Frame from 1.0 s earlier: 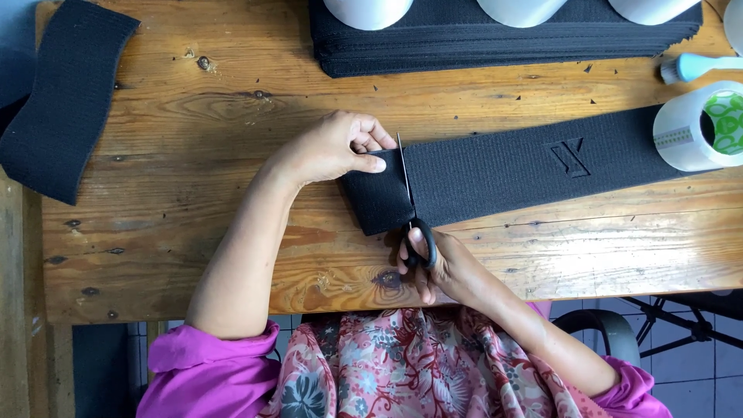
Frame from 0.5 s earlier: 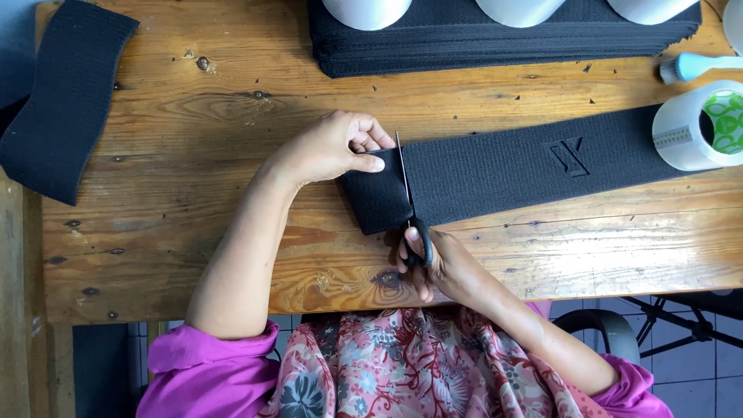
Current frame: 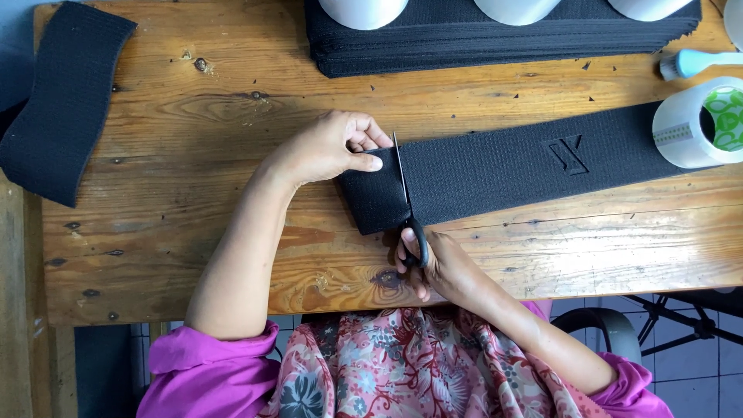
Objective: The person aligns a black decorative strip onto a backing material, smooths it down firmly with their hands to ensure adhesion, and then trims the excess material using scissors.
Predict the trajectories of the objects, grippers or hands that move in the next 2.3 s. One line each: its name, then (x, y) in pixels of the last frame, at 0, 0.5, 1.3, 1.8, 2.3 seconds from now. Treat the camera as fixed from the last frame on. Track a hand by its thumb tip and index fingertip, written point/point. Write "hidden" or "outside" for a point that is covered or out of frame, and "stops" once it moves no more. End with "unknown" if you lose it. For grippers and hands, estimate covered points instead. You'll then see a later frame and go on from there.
black-handled scissors: (411, 214) (412, 214) (409, 208) (426, 250) (444, 253)
short curled black strip piece: (374, 190) (374, 191) (368, 200) (358, 178) (356, 167)
left hand: (378, 167)/(386, 148) (379, 167)/(388, 148) (383, 177)/(393, 155) (366, 158)/(395, 112) (357, 149)/(377, 95)
right hand: (399, 226)/(399, 262) (400, 228)/(400, 262) (400, 224)/(395, 258) (435, 284)/(437, 302) (457, 291)/(455, 302)

